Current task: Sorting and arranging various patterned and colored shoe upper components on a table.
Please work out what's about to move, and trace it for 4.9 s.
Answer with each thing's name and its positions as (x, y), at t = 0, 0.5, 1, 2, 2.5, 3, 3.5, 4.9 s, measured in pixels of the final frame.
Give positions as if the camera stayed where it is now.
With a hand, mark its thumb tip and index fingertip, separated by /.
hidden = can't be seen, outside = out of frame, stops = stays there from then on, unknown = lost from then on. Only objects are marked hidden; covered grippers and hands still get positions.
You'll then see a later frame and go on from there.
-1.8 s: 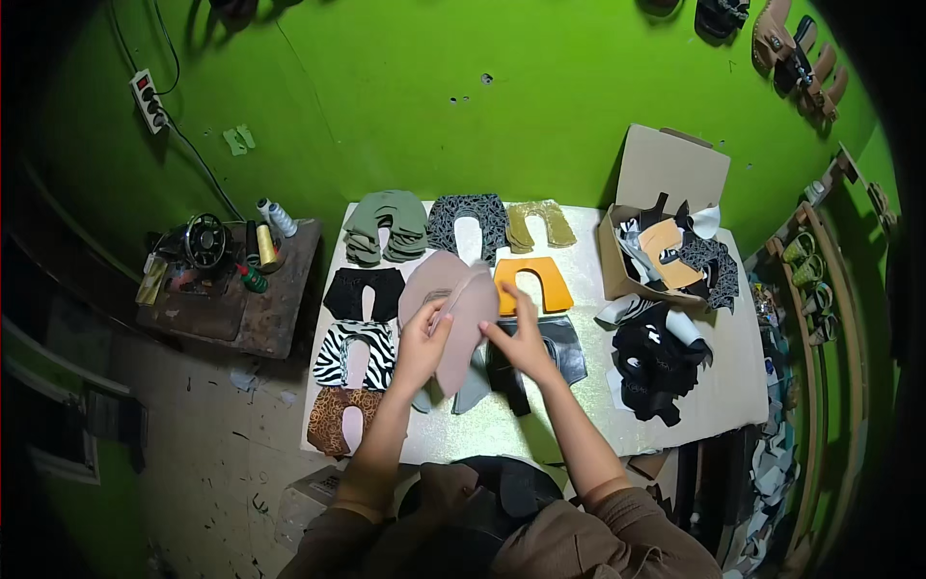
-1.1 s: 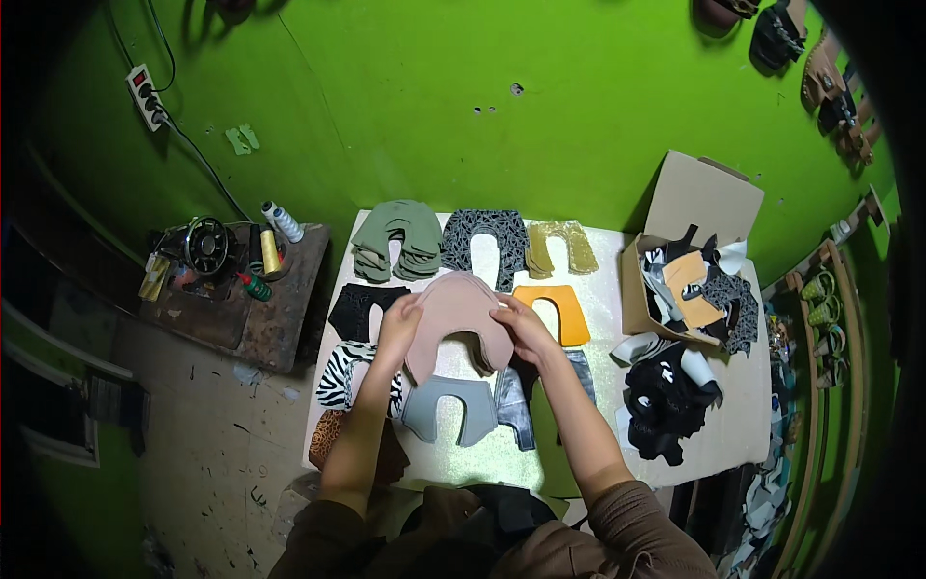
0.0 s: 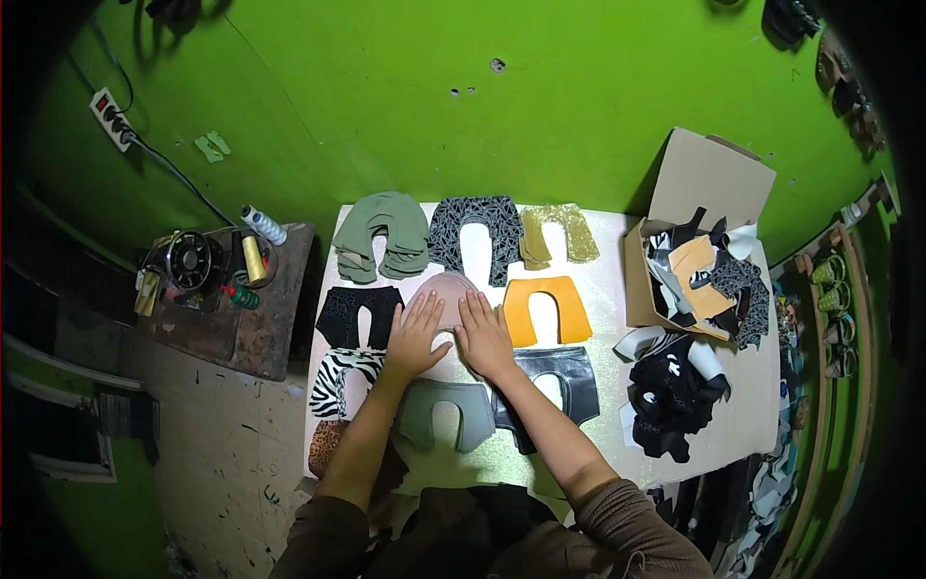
black patterned shoe uppers: hidden hidden (670, 374) (658, 370) (568, 422) (519, 399) (493, 419) (496, 396)
left hand: (448, 344)/(439, 301) (500, 386)/(500, 368) (612, 406)/(613, 389) (657, 398)/(640, 374) (585, 421)/(571, 396) (510, 415)/(492, 378) (476, 397)/(476, 394) (486, 411)/(479, 397)
right hand: (460, 327)/(465, 300) (517, 387)/(515, 380) (646, 398)/(663, 357) (648, 425)/(651, 392) (592, 415)/(590, 396) (535, 383)/(538, 376) (492, 417)/(508, 390) (545, 370)/(537, 361)

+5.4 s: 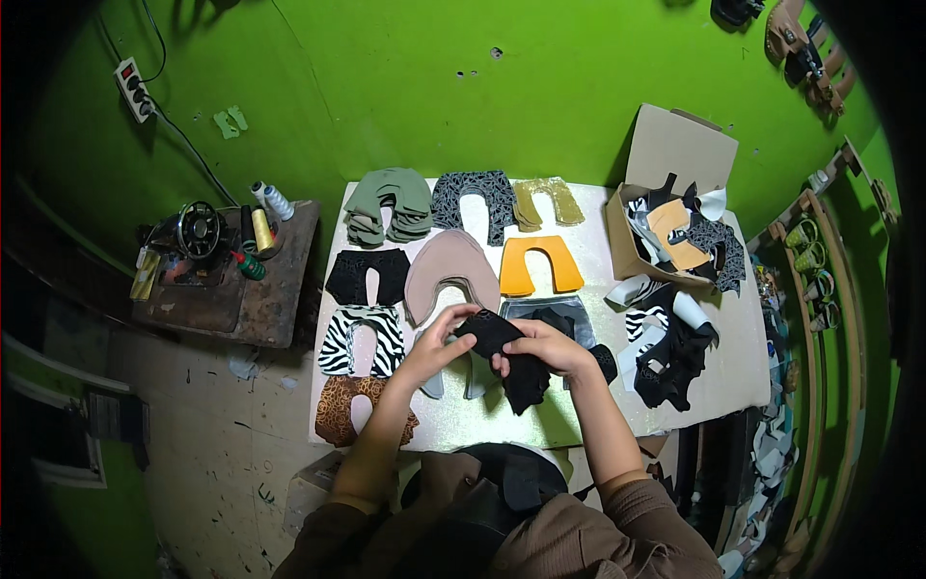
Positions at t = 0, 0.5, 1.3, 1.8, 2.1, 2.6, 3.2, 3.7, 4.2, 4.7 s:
black patterned shoe uppers: (489, 334) (492, 353) (494, 331) (495, 348) (488, 352) (489, 349) (491, 358) (490, 354) (491, 360) (482, 359)
left hand: (474, 333)/(475, 313) (472, 357)/(480, 348) (496, 341)/(480, 301) (486, 325)/(514, 339) (479, 326)/(503, 341) (464, 316)/(489, 335) (481, 333)/(489, 357) (480, 338)/(485, 358) (479, 342)/(501, 361) (468, 326)/(496, 357)
right hand: (507, 350)/(486, 335) (508, 343)/(503, 333) (527, 333)/(523, 326) (526, 322)/(521, 306) (511, 337)/(511, 322) (518, 344)/(517, 338) (503, 347)/(500, 333) (509, 348)/(514, 335) (507, 342)/(508, 329) (499, 354)/(501, 336)

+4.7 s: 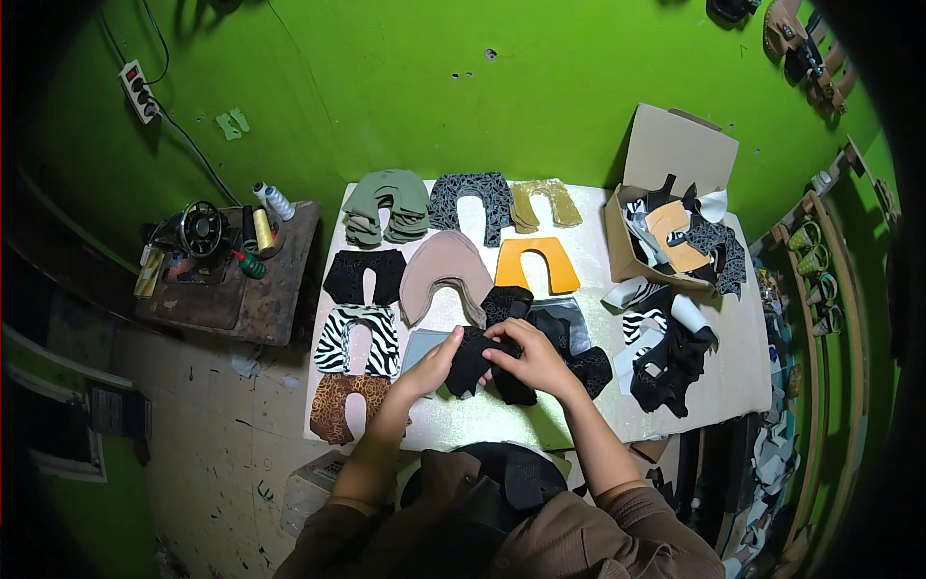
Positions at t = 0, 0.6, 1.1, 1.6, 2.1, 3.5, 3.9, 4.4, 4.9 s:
black patterned shoe uppers: (470, 359) (479, 356) (472, 359) (455, 339) (388, 306) (365, 266) stops
black patterned shoe uppers: hidden hidden hidden hidden hidden (513, 350) (522, 363) (538, 344) (538, 354)
left hand: (458, 326)/(487, 357) (463, 331)/(472, 351) (472, 357)/(480, 368) (429, 345)/(442, 351) (360, 320)/(370, 312) (396, 310)/(402, 298) (511, 374)/(503, 361) (530, 328)/(534, 334) (511, 348)/(508, 337)
right hand: (489, 354)/(492, 337) (501, 355)/(493, 348) (492, 359)/(476, 347) (506, 353)/(471, 336) (429, 324)/(418, 316) (414, 325)/(408, 310) (540, 358)/(543, 343) (523, 351)/(535, 315) (556, 330)/(542, 332)

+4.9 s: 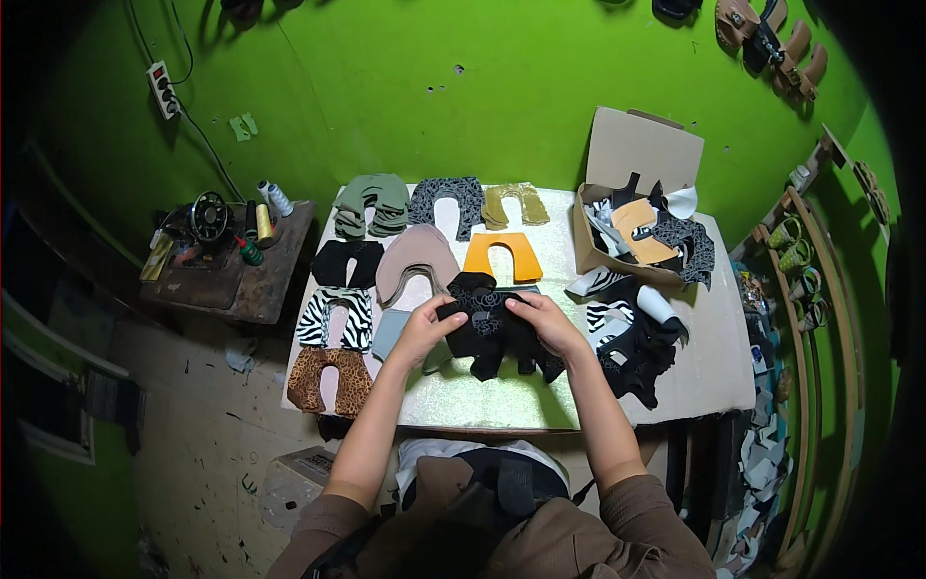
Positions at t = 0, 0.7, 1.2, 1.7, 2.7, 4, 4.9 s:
black patterned shoe uppers: (485, 318) (437, 315) (446, 307) (459, 305) (415, 313) (330, 274) (346, 250)
left hand: (466, 318)/(464, 310) (422, 299)/(442, 296) (423, 293)/(440, 289) (455, 303)/(450, 287) (404, 307)/(418, 305) (313, 276)/(328, 275) (336, 255)/(332, 239)
right hand: (507, 302)/(496, 307) (519, 330)/(525, 315) (520, 278)/(522, 275) (478, 320)/(477, 308) (447, 337)/(444, 327) (353, 280)/(355, 280) (377, 256)/(381, 252)

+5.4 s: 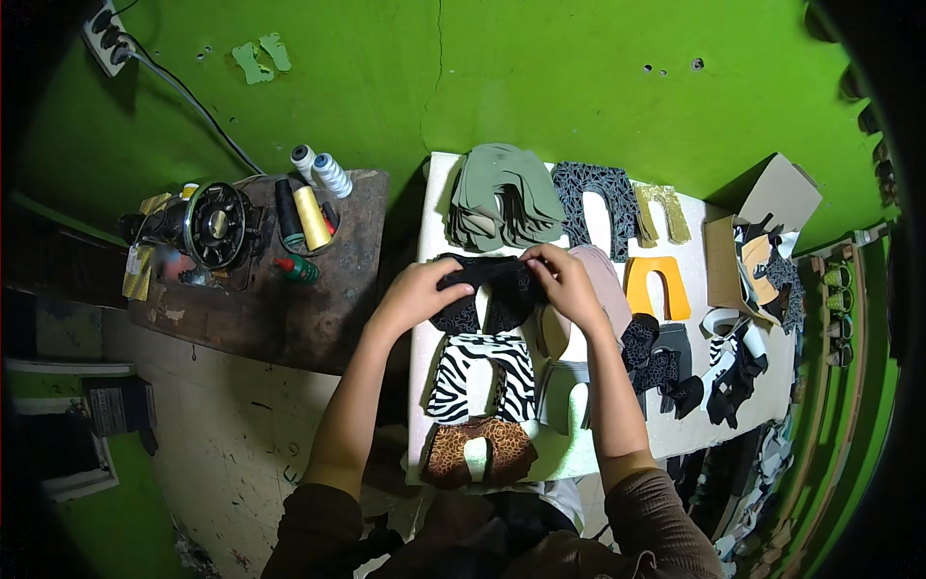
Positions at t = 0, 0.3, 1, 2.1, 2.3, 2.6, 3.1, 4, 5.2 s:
black patterned shoe uppers: (639, 339) (639, 339) (639, 339) (666, 368) (656, 392) (639, 412) (622, 388) (662, 408) (644, 410)
left hand: (467, 291)/(456, 279) (439, 277)/(427, 255) (519, 326)/(518, 305) (659, 377)/(651, 350) (645, 388)/(640, 377) (623, 423)/(621, 406) (603, 390)/(602, 384) (639, 377)/(632, 363) (634, 389)/(624, 385)
right hand: (529, 267)/(525, 260) (513, 275)/(512, 254) (572, 342)/(564, 322) (666, 386)/(672, 356) (663, 412)/(664, 389) (649, 415)/(645, 408) (651, 389)/(649, 380) (692, 406)/(683, 395) (668, 394)/(664, 387)

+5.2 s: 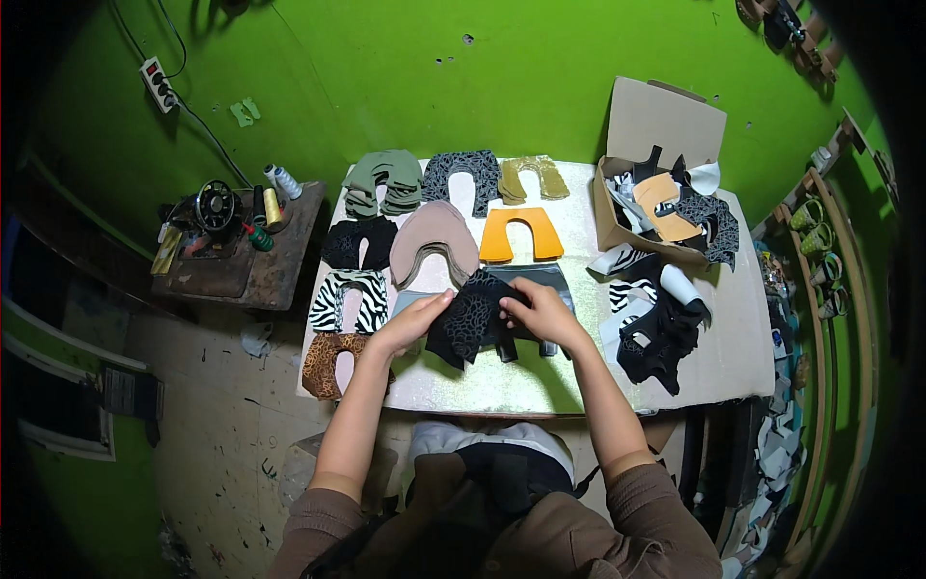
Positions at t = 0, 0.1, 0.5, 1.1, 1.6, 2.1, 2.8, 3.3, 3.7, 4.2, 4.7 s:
black patterned shoe uppers: (470, 317) (471, 311) (437, 329) (394, 295) (347, 271) (362, 233) stops
black patterned shoe uppers: hidden hidden hidden (548, 331) (548, 331) (548, 331) (548, 331) (548, 331) (533, 330) (530, 322) (493, 314)
left hand: (450, 291)/(465, 304) (442, 285)/(458, 302) (414, 280)/(446, 298) (382, 289)/(390, 289) (335, 267)/(343, 265) (349, 233)/(343, 223) (364, 249)/(369, 229) (433, 291)/(439, 272) (521, 327)/(531, 303) (522, 331)/(531, 299) (467, 311)/(470, 281)
right hand: (502, 305)/(504, 303) (509, 296)/(509, 293) (468, 338)/(468, 331) (421, 319)/(418, 308) (374, 283)/(374, 274) (390, 239)/(397, 220) (372, 260)/(381, 229) (436, 300)/(434, 281) (545, 333)/(541, 318) (538, 341)/(540, 313) (516, 321)/(515, 319)

